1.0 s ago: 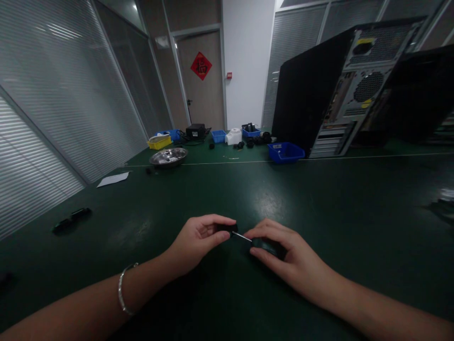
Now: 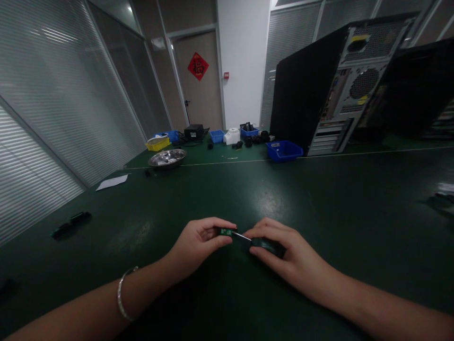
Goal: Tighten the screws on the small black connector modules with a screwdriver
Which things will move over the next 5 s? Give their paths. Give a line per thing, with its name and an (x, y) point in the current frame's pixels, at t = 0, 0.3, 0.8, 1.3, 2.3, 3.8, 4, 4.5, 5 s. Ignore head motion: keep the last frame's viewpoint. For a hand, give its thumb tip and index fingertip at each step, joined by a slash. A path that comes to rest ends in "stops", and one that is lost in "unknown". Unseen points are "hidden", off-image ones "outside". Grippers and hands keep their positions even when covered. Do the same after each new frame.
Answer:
left hand: (233, 242)/(238, 228) (233, 242)/(239, 230) (234, 244)/(240, 232) (234, 244)/(242, 232) (235, 248)/(242, 236) (228, 231)/(241, 226) (228, 229)/(240, 225) (233, 239)/(239, 231) (234, 240)/(241, 235)

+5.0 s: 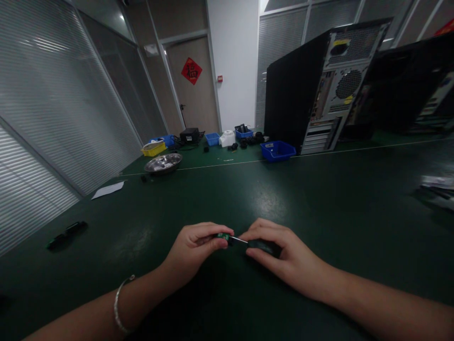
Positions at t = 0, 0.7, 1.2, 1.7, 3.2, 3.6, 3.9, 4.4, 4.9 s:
green-handled screwdriver: (255, 245) (256, 246) (255, 243) (256, 240) (261, 234) (258, 239) (256, 247) stops
small black connector module: (225, 239) (224, 237) (224, 235) hidden (231, 240) (234, 246) stops
tiny green circuit board: (223, 236) (223, 236) (222, 232) hidden (245, 240) (242, 244) (240, 250) stops
left hand: (228, 241)/(235, 235) (228, 243)/(235, 236) (226, 237)/(233, 230) (235, 268)/(252, 270) (235, 255)/(237, 232) (238, 260)/(241, 240) (240, 260)/(243, 241) (245, 268)/(243, 244) (249, 270)/(241, 246)
right hand: (249, 253)/(235, 243) (248, 253)/(234, 241) (249, 249)/(235, 240) (249, 245)/(237, 237) (247, 241)/(245, 241) (245, 248)/(244, 250) (245, 256)/(242, 251) stops

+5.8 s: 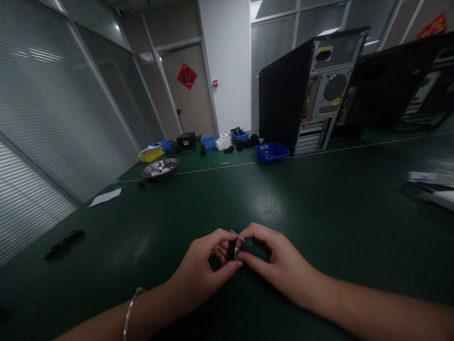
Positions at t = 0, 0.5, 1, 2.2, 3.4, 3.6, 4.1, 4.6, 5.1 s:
green-handled screwdriver: (251, 246) (250, 245) (256, 238) (250, 239) (250, 246) stops
small black connector module: (231, 250) (233, 252) (223, 232) (221, 230) (222, 240) (221, 241) (222, 240) (217, 238) (221, 235)
tiny green circuit board: (236, 252) (236, 256) (222, 233) (220, 231) (219, 237) (219, 238) (219, 238) (216, 242) (219, 239)
left hand: (240, 266)/(242, 247) (244, 271)/(243, 249) (224, 236)/(226, 218) (217, 230)/(227, 226) (222, 244)/(229, 236) (222, 244)/(229, 238) (222, 242)/(228, 235) (225, 250)/(223, 232) (223, 244)/(232, 240)
right hand: (241, 256)/(236, 250) (240, 255)/(237, 251) (244, 245)/(239, 241) (245, 246)/(231, 231) (243, 254)/(226, 237) stops

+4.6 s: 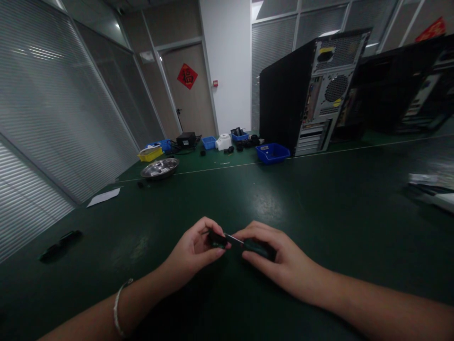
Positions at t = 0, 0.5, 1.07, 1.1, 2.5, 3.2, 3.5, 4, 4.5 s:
tiny green circuit board: (216, 244) (220, 241) (220, 236) stops
left hand: (225, 253)/(223, 234) (224, 247)/(232, 242) (222, 241)/(228, 226) (221, 241)/(228, 226) (220, 241)/(230, 235) (220, 242)/(229, 236) (222, 243)/(231, 237) stops

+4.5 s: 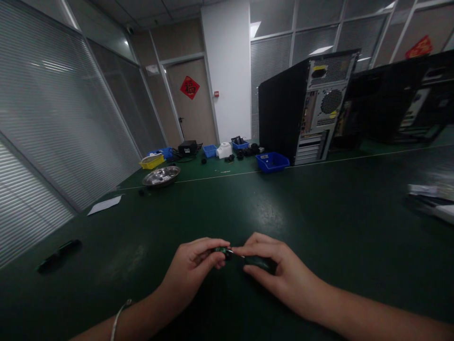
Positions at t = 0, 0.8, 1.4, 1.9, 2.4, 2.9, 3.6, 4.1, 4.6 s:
small black connector module: (223, 253) (220, 252) (220, 250) (222, 247) (220, 251) (222, 254) (230, 275) (237, 290) (234, 290)
tiny green circuit board: (221, 250) (221, 251) (223, 254) (222, 247) (221, 249) (220, 250) (230, 272) (235, 274) (241, 277)
left hand: (224, 255)/(230, 247) (225, 256)/(223, 243) (229, 263)/(230, 239) (224, 251)/(233, 240) (222, 255)/(233, 244) (224, 254)/(233, 248) (236, 284)/(240, 274) (239, 296)/(252, 278) (253, 336)/(233, 286)
right hand: (245, 269)/(229, 251) (246, 269)/(229, 252) (244, 273)/(227, 254) (246, 267)/(228, 246) (247, 268)/(227, 246) (246, 271)/(227, 249) (245, 260)/(231, 242) (246, 262)/(232, 246) (258, 283)/(241, 270)

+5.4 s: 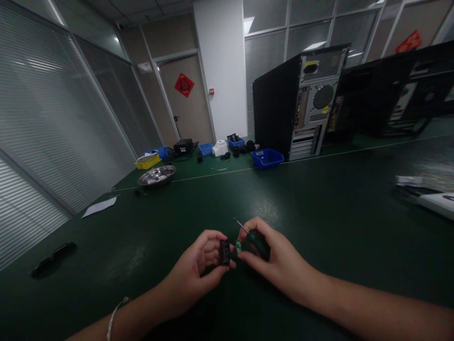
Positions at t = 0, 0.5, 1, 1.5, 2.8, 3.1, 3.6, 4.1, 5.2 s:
green-handled screwdriver: (255, 240) (251, 253) (248, 261) (245, 268) (243, 251) (243, 254) stops
small black connector module: (225, 253) (230, 264) (230, 266) (229, 256) (213, 245) stops
tiny green circuit board: (238, 246) (235, 262) (236, 267) hidden (210, 246) stops
left hand: (229, 272)/(230, 244) (235, 284)/(238, 255) (232, 288)/(238, 260) (236, 270)/(240, 253) (219, 252)/(228, 238) (220, 258)/(227, 253) (217, 251)/(224, 244) (220, 252)/(227, 247) (221, 255)/(227, 248)
right hand: (242, 257)/(242, 244) (241, 269)/(239, 258) (246, 278)/(235, 265) (245, 281)/(233, 275) (241, 263)/(225, 243) (240, 263)/(222, 249) (238, 261)/(221, 248) (238, 263)/(221, 249) (237, 263)/(219, 252)

